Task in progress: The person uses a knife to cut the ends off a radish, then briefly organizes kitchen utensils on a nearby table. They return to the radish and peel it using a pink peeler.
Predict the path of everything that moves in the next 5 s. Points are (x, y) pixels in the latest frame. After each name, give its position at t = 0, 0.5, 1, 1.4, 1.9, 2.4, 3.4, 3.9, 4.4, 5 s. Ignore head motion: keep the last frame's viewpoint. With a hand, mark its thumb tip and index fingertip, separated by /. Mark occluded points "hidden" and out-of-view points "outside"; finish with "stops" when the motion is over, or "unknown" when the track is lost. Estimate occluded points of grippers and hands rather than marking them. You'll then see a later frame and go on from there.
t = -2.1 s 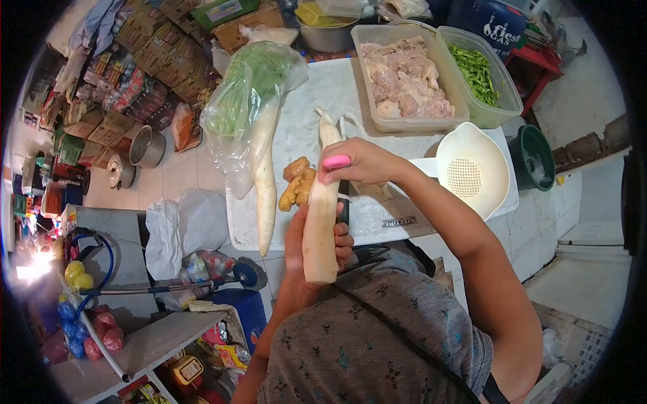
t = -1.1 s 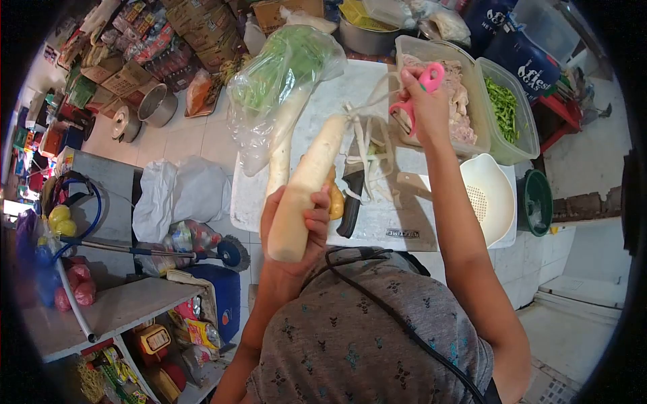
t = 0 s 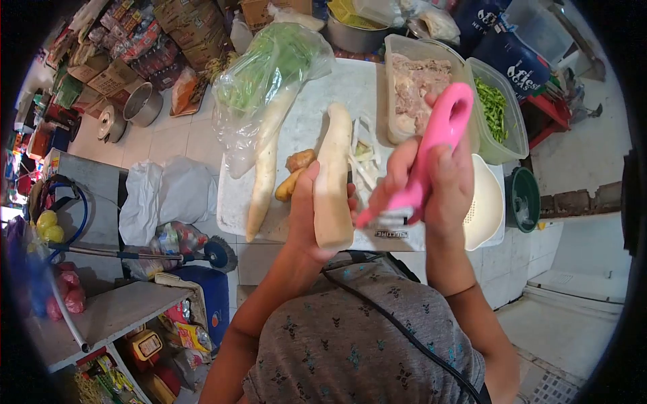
peeled white radish: (333, 172) (338, 162) (337, 189) (327, 191) (307, 196) (306, 195) (302, 185) (302, 188) (302, 185) (302, 181)
pink peeler: (425, 162) (389, 164) (353, 144) (350, 104) (337, 102) (342, 94) (471, 40) outside (429, 31) (373, 75)
left hand: (313, 163)/(341, 169) (324, 158)/(360, 168) (317, 177)/(346, 185) (305, 193)/(337, 204) (282, 209)/(314, 215) (278, 217)/(310, 224) (275, 192)/(309, 199) (276, 191)/(309, 191) unknown
right hand: (440, 151)/(423, 98) (407, 127)/(385, 107) (358, 105)/(351, 110) (350, 81)/(350, 86) (335, 83)/(335, 89) (344, 77)/(347, 79) (503, 13)/(494, 1) unknown

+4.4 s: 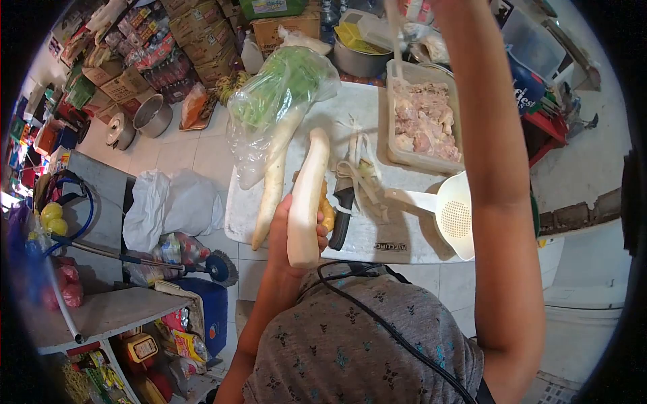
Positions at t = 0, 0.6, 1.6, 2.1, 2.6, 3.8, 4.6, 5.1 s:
peeled white radish: (309, 193) (309, 190) (315, 187) (313, 199) (304, 196) (286, 159) (330, 156) (331, 159)
pink peeler: (421, 57) (374, 97) (339, 196) (330, 140) (325, 116) (387, 139) (334, 160) (335, 167)

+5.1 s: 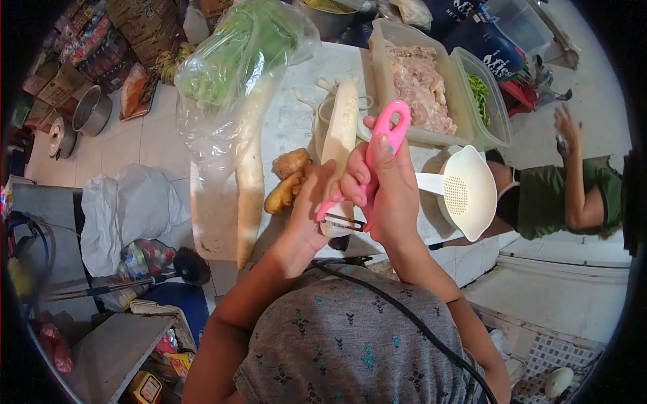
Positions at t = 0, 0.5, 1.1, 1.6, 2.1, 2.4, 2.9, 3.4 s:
peeled white radish: (338, 146) (330, 161) (316, 170) (297, 182) (282, 197) (283, 194) (268, 203) (279, 188)
pink peeler: (371, 170) (351, 139) (348, 91) (329, 86) (342, 92) (346, 92) (351, 72) (326, 125)
left hand: (322, 159)/(344, 171) (313, 168)/(335, 172) (289, 171)/(319, 177) (271, 192)/(294, 201) (243, 234)/(259, 230) (240, 239)/(255, 232) (232, 245)/(256, 236) (252, 208)/(283, 210)
right hand: (386, 135)/(361, 118) (362, 102)/(348, 108) (352, 61)/(349, 72) (333, 58)/(334, 68) (347, 71)/(349, 79) (353, 73)/(352, 81) (334, 72)/(336, 69) (311, 139)/(309, 123)

